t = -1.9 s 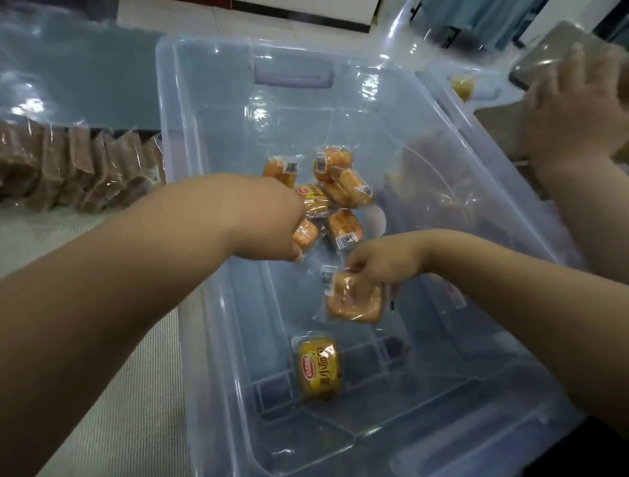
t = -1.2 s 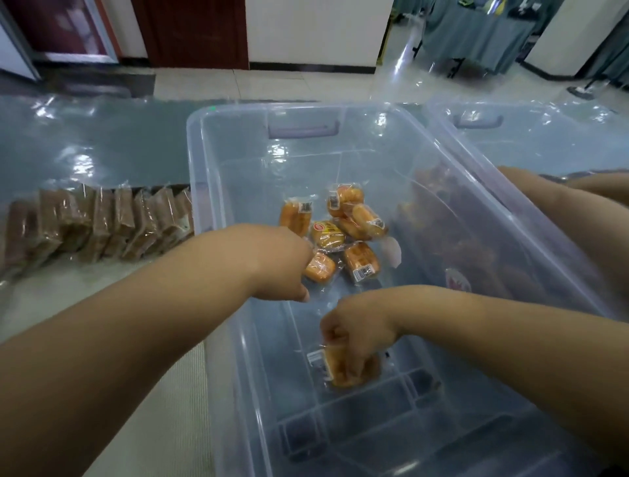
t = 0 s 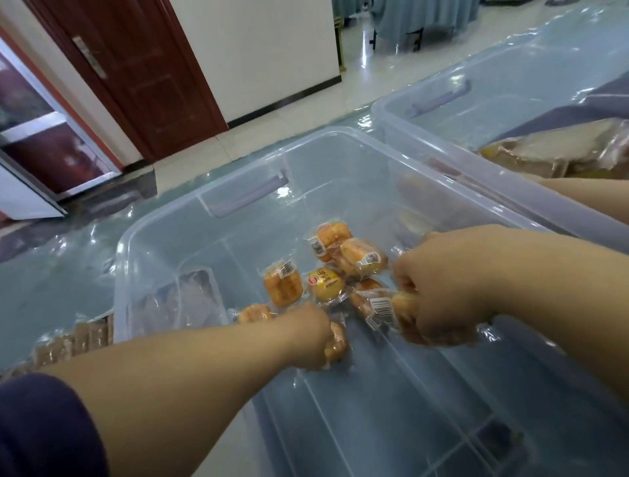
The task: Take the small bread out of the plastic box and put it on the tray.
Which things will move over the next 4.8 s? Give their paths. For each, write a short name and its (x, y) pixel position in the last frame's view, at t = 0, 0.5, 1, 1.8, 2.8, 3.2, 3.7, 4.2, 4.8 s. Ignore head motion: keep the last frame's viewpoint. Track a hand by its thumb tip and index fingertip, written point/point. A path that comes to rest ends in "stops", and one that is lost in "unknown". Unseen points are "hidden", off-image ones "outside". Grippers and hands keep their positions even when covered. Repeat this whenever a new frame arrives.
pair of wrapped small breads: (413, 319) (418, 326) (417, 329) (289, 219) outside outside outside outside outside
wrapped small bread: (334, 341) (315, 287) (310, 297) outside outside outside outside outside outside
left hand: (324, 358)/(316, 330) (312, 310)/(295, 270) (305, 316)/(294, 288) (58, 293)/outside outside outside outside outside outside
right hand: (433, 333)/(421, 318) (421, 333)/(411, 310) (434, 329)/(415, 305) (246, 293)/(219, 206) outside outside outside outside outside

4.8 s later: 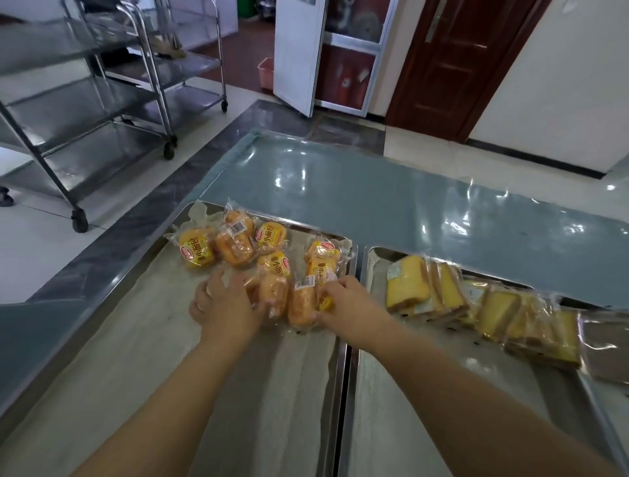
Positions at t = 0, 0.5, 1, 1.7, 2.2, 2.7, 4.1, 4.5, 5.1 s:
pair of wrapped small breads: (309, 300) (319, 307) stops
wrapped small bread: (270, 293) (260, 305) stops
left hand: (266, 296)/(242, 272) (349, 388)/(330, 371) outside outside outside outside outside outside outside
right hand: (310, 314)/(314, 285) (462, 428)/(449, 373) outside outside outside outside outside outside outside

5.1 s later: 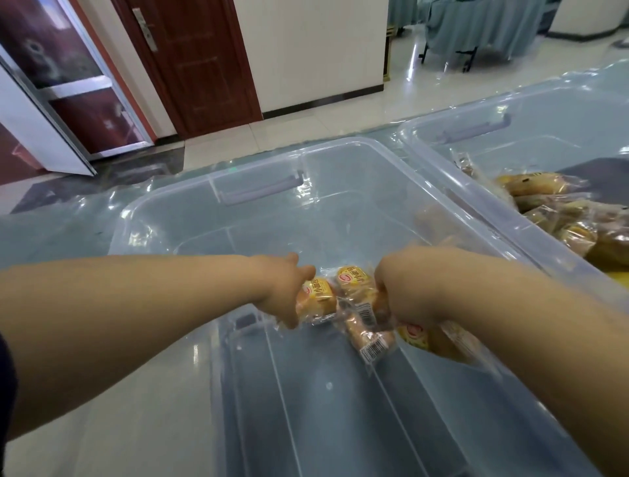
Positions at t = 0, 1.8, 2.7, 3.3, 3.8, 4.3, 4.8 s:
wrapped small bread: (298, 307) (317, 328) outside outside outside outside outside
wrapped small bread: (318, 298) (342, 308) outside outside outside outside outside
pair of wrapped small breads: (413, 328) (411, 329) (139, 227) outside outside outside outside
left hand: (296, 325)/(311, 275) (337, 329)/(322, 294) outside outside outside outside outside
right hand: (393, 308)/(381, 292) (384, 314)/(382, 300) (165, 184)/(165, 118) outside outside outside outside

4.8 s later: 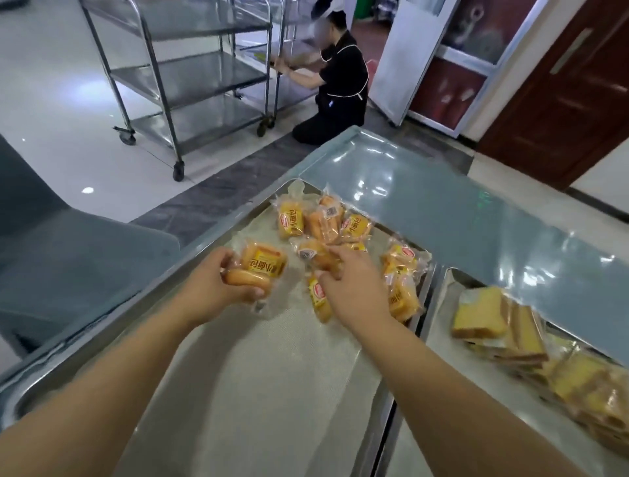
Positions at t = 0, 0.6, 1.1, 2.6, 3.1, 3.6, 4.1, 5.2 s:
wrapped small bread: (249, 277) (262, 248) (257, 258) stops
wrapped small bread: (263, 261) (268, 237) (272, 255) hidden hidden hidden hidden hidden
pair of wrapped small breads: (318, 278) (294, 255) (296, 264) stops
left hand: (264, 295)/(246, 262) (272, 255)/(246, 233) (293, 309)/(283, 292) outside unknown
right hand: (317, 267)/(326, 241) (293, 243)/(309, 230) (368, 316)/(379, 326) unknown

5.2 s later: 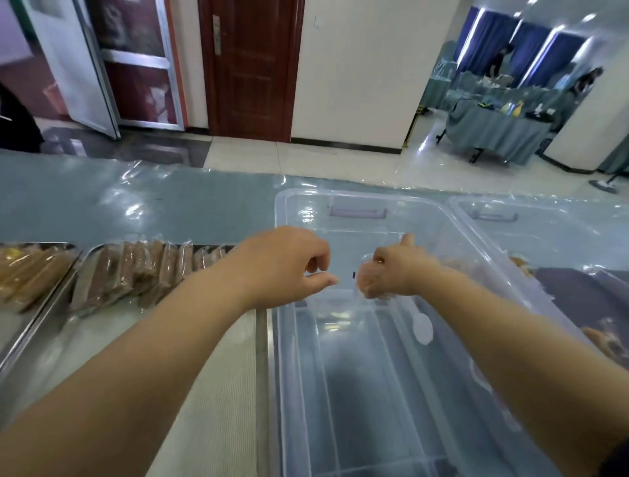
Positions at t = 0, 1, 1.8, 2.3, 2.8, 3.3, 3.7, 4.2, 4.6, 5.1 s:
wrapped small bread: (370, 278) outside outside outside outside outside hidden outside outside outside
left hand: (338, 275)/(324, 271) outside outside outside outside outside unknown
right hand: (364, 285)/(374, 266) outside outside unknown

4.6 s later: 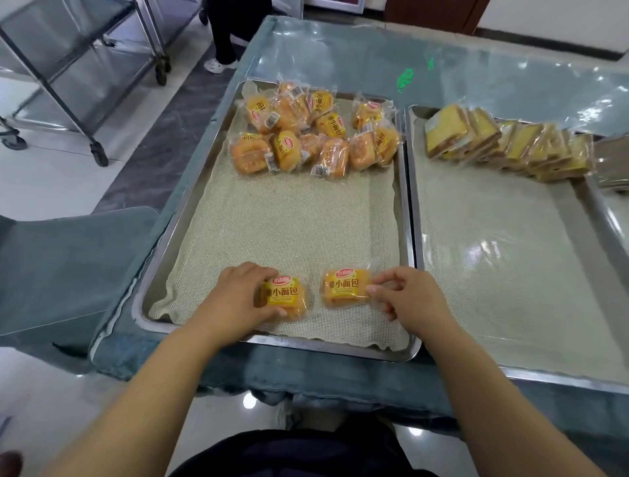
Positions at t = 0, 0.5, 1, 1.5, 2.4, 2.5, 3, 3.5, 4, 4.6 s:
wrapped small bread: (333, 157) (333, 157) (333, 157) (333, 157) (328, 179) (325, 186) (318, 234) (317, 239) (321, 251) (367, 257)
wrapped small bread: (252, 154) (252, 154) (252, 154) (252, 154) (254, 195) (253, 192) (260, 203) (242, 254) (226, 302) (205, 285)
wrapped small bread: (283, 295) (284, 291) (299, 303) (294, 305) (294, 305) (294, 305) (294, 305) (294, 305) (294, 305) (299, 306)
wrapped small bread: (346, 285) (349, 289) (360, 316) (365, 322) stops
left hand: (287, 306)/(280, 264) (289, 305)/(288, 258) (302, 311)/(309, 271) (274, 208)/(270, 199) (254, 203)/(255, 199) (249, 207)/(251, 208) (262, 207)/(258, 177) (246, 260)/(250, 227) (226, 305)/(240, 271) (300, 305)/(311, 274)
right hand: (370, 289)/(373, 285) (340, 303)/(350, 261) (358, 332)/(351, 298) (347, 193)/(352, 182) (328, 186)/(334, 175) (329, 193)/(337, 176) (319, 242)/(324, 218) (321, 240)/(323, 219) (327, 255)/(332, 234) (375, 260)/(372, 240)

